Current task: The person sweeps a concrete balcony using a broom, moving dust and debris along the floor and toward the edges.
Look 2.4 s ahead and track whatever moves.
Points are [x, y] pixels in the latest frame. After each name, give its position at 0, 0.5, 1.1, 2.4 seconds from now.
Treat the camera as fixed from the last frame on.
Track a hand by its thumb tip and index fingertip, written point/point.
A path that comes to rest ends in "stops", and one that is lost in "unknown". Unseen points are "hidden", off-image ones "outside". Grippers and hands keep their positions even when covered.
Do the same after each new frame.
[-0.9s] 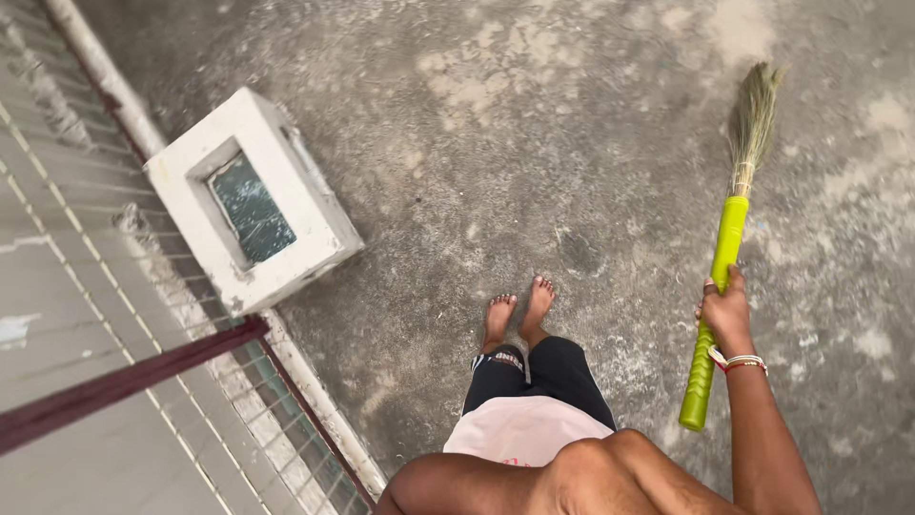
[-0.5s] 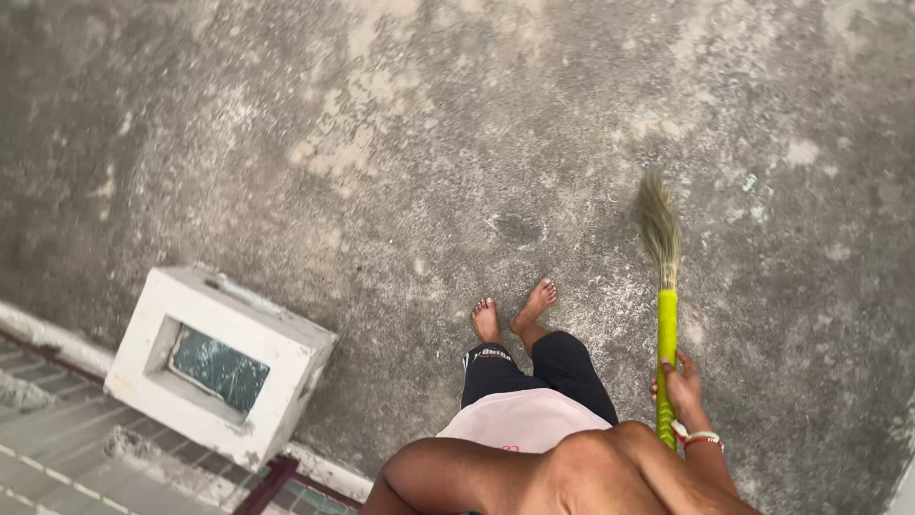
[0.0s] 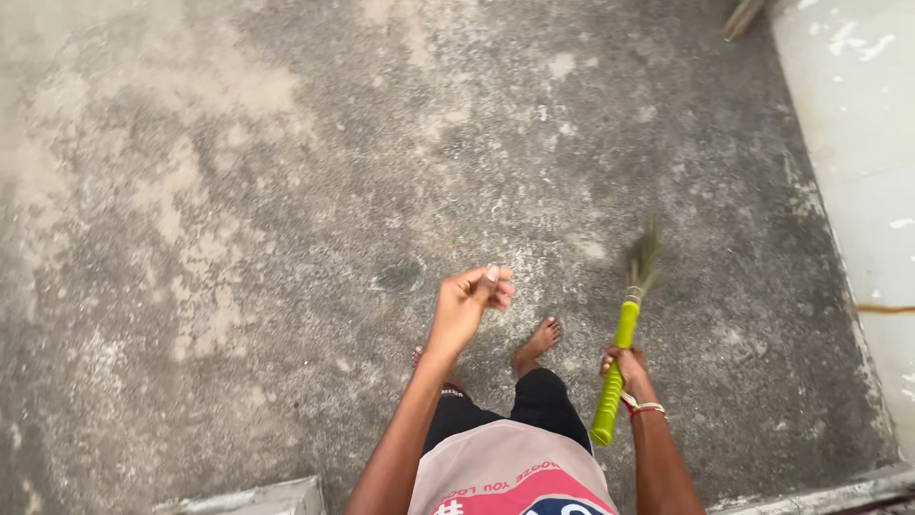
grass broom with lime green handle: [625, 332] [646, 271] [781, 235] outside
left hand: [496, 278]/[512, 285] [680, 363]/[677, 353] [769, 294]/[762, 293] outside/[892, 27]
right hand: [601, 343]/[605, 341] [650, 291]/[647, 287] [765, 229]/[762, 236] [823, 33]/[813, 34]

